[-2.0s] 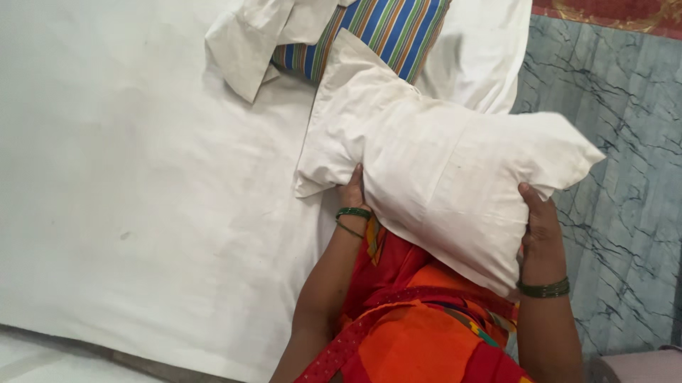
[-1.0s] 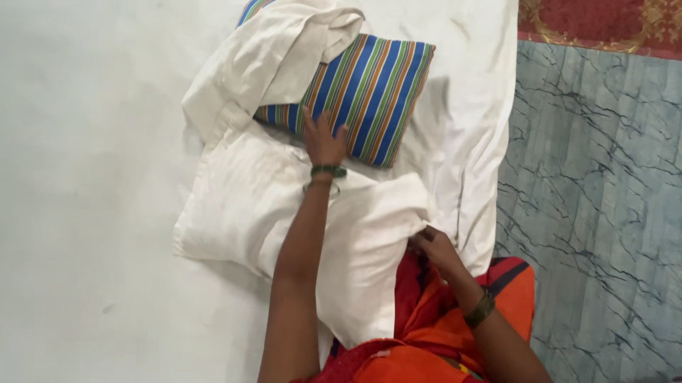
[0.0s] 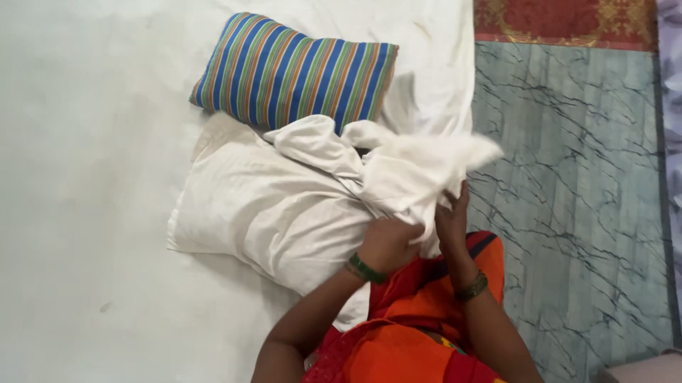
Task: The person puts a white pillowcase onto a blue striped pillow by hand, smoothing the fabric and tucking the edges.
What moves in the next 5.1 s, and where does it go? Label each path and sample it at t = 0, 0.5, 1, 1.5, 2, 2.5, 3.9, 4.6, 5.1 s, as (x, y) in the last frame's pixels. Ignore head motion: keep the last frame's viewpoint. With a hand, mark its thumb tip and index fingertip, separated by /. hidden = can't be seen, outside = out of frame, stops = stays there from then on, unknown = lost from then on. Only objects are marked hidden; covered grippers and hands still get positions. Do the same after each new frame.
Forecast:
white pillowcase: (394, 168) (427, 344) outside outside outside hidden outside (399, 211) (465, 303)
blue striped pillow: (295, 77) (295, 77) (295, 77) (295, 77) (295, 77) (295, 77) (295, 77) (283, 101) (255, 39)
left hand: (419, 242)/(416, 232) (442, 347)/(439, 334) (342, 219)/(327, 217) (390, 259)/(400, 244) (401, 276)/(393, 252) (380, 272)/(370, 249) (340, 188)/(331, 173) (297, 133)/(312, 133) (220, 19)/(232, 33)
right hand: (437, 202)/(462, 183) (496, 230)/(513, 223) (631, 328)/(637, 327) outside/(505, 351) (457, 314)/(451, 282) (527, 328)/(520, 291) (441, 255)/(450, 235) (378, 223)/(377, 215) (384, 227)/(383, 218)

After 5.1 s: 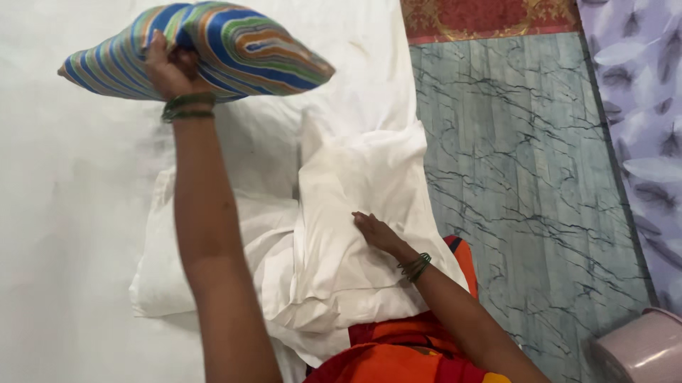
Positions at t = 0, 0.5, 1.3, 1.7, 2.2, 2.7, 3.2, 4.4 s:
white pillowcase: (362, 229) (362, 229) (330, 308) (322, 308) (312, 313) (362, 261) (373, 196) (357, 179)
blue striped pillow: (197, 53) (384, 249) (379, 238) (380, 239) (383, 239) (498, 270) (464, 341) (440, 366)
left hand: (158, 36)/(171, 48) (344, 269)/(347, 266) (408, 300)/(393, 314) (412, 293)/(395, 311) (419, 291)/(405, 305) (352, 257)/(348, 257) (353, 253)/(346, 227) (356, 199)/(353, 182)
right hand: (357, 220)/(356, 213) (456, 210)/(445, 199) (397, 225)/(410, 178) (379, 234)/(394, 192) (399, 214)/(397, 205) (571, 281)/(560, 256) (487, 307)/(484, 258) (472, 326)/(475, 316)

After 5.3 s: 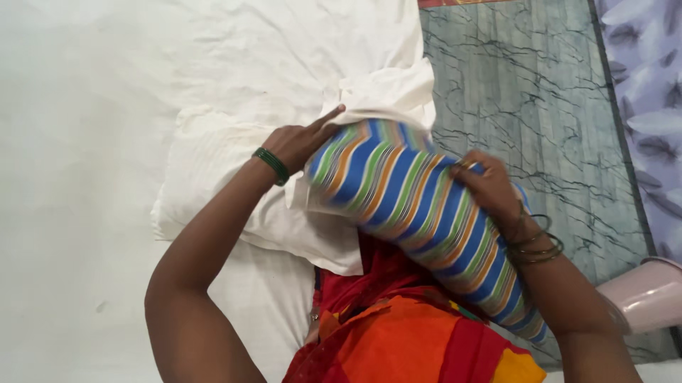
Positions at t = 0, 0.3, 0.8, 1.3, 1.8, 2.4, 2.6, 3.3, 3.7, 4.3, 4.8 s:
white pillowcase: (373, 101) (356, 101) (350, 117) (367, 127) (364, 126) (370, 129) (371, 128) (390, 78) (449, 93) (503, 103) (502, 109)
blue striped pillow: (432, 207) (447, 182) (465, 195) (465, 202) (458, 212) (461, 230) (463, 233) (398, 194) (428, 211) (444, 217) (448, 219)
left hand: (310, 140)/(340, 117) (344, 148)/(372, 112) (356, 183)/(374, 146) (368, 205)/(388, 175) (434, 157)/(426, 140) (430, 147)/(432, 140) (442, 129)/(438, 126) (517, 204)/(523, 195) (384, 158)/(374, 134) (393, 143)/(389, 140) (384, 156)/(389, 149)
right hand: (453, 172)/(458, 177) (462, 149)/(477, 145) (379, 203)/(365, 191) (403, 212)/(388, 204) (451, 161)/(459, 161) (459, 191)/(458, 168) (453, 195)/(462, 167) (445, 142)/(460, 116) (493, 171)/(513, 150) (534, 185)/(560, 166) (525, 175)/(560, 154)

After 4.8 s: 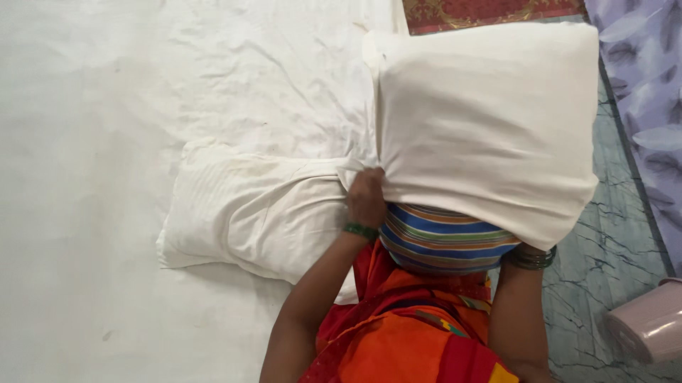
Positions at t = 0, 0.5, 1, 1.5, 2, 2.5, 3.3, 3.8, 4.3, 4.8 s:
white pillowcase: (485, 128) (463, 147) (384, 130) (361, 104) (330, 121) (327, 118) (360, 141) (341, 132) (385, 147) (401, 167)
blue striped pillow: (445, 236) (446, 255) (441, 201) (450, 258) (427, 174) (420, 183) (386, 235) (394, 222) (358, 225) (383, 252)
left hand: (376, 176)/(380, 170) (382, 238)/(385, 230) (389, 187)/(389, 174) (509, 195)/(533, 155) (400, 170)/(371, 136) (382, 135)/(376, 135) (462, 208)/(453, 200) (424, 131)/(415, 123) (474, 216)/(475, 209) (393, 242)/(385, 197)
right hand: (517, 190)/(551, 168) (500, 179)/(532, 149) (456, 207)/(481, 169) (465, 212)/(442, 197) (452, 199)/(420, 193) (466, 181)/(445, 173) (451, 192)/(439, 181) (413, 206)/(425, 184) (415, 213)/(416, 196) (435, 236)/(429, 221)

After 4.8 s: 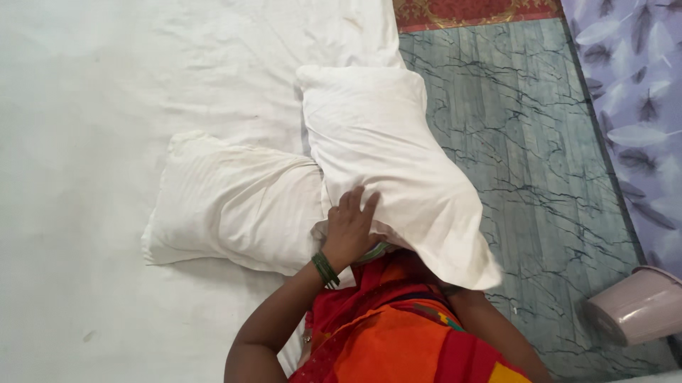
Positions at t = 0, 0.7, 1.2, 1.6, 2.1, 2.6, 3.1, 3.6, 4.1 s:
white pillowcase: (392, 165) (404, 163) (405, 122) (409, 124) (421, 127) (481, 110) (459, 131) (448, 107) (453, 131)
blue striped pillow: (373, 251) (377, 212) (381, 177) (385, 181) (400, 174) (412, 176) (412, 210) (423, 212) (410, 204)
left hand: (384, 240)/(377, 195) (401, 233)/(394, 204) (336, 108)/(326, 86) (386, 150)/(381, 136) (407, 138)/(405, 124) (409, 106)/(413, 94) (413, 70)/(399, 74) (445, 139)/(448, 127) (408, 131)/(412, 118)
right hand: (425, 235)/(419, 220) (425, 203)/(411, 195) (412, 178)/(411, 179) (413, 180)/(410, 185) (421, 172)/(415, 173) (468, 173)/(468, 160) (470, 232)/(458, 224) (475, 230)/(461, 220) (472, 224)/(456, 223)

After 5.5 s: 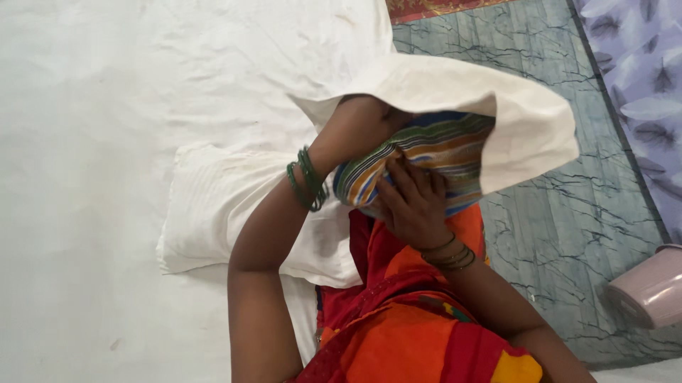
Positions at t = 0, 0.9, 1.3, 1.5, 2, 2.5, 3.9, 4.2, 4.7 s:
white pillowcase: (453, 94) (435, 87) (422, 84) (415, 85) (422, 117) (409, 84) (399, 228) (398, 222) (370, 141)
blue striped pillow: (421, 157) (449, 145) (403, 160) (405, 160) (363, 182) (391, 166) hidden hidden hidden
left hand: (409, 115)/(407, 106) (435, 115)/(445, 97) (393, 108)/(392, 102) (410, 105)/(409, 86) (479, 202)/(479, 203) (358, 141)/(339, 133) (348, 178)/(334, 184) (327, 149)/(326, 154) (367, 170)/(355, 144)
right hand: (376, 197)/(379, 176) (373, 151)/(375, 120) (422, 164)/(445, 138) (404, 169)/(426, 141) (406, 153)/(429, 132) (420, 153)/(431, 137) (459, 198)/(449, 195) (464, 173)/(463, 161) (402, 160)/(412, 134)

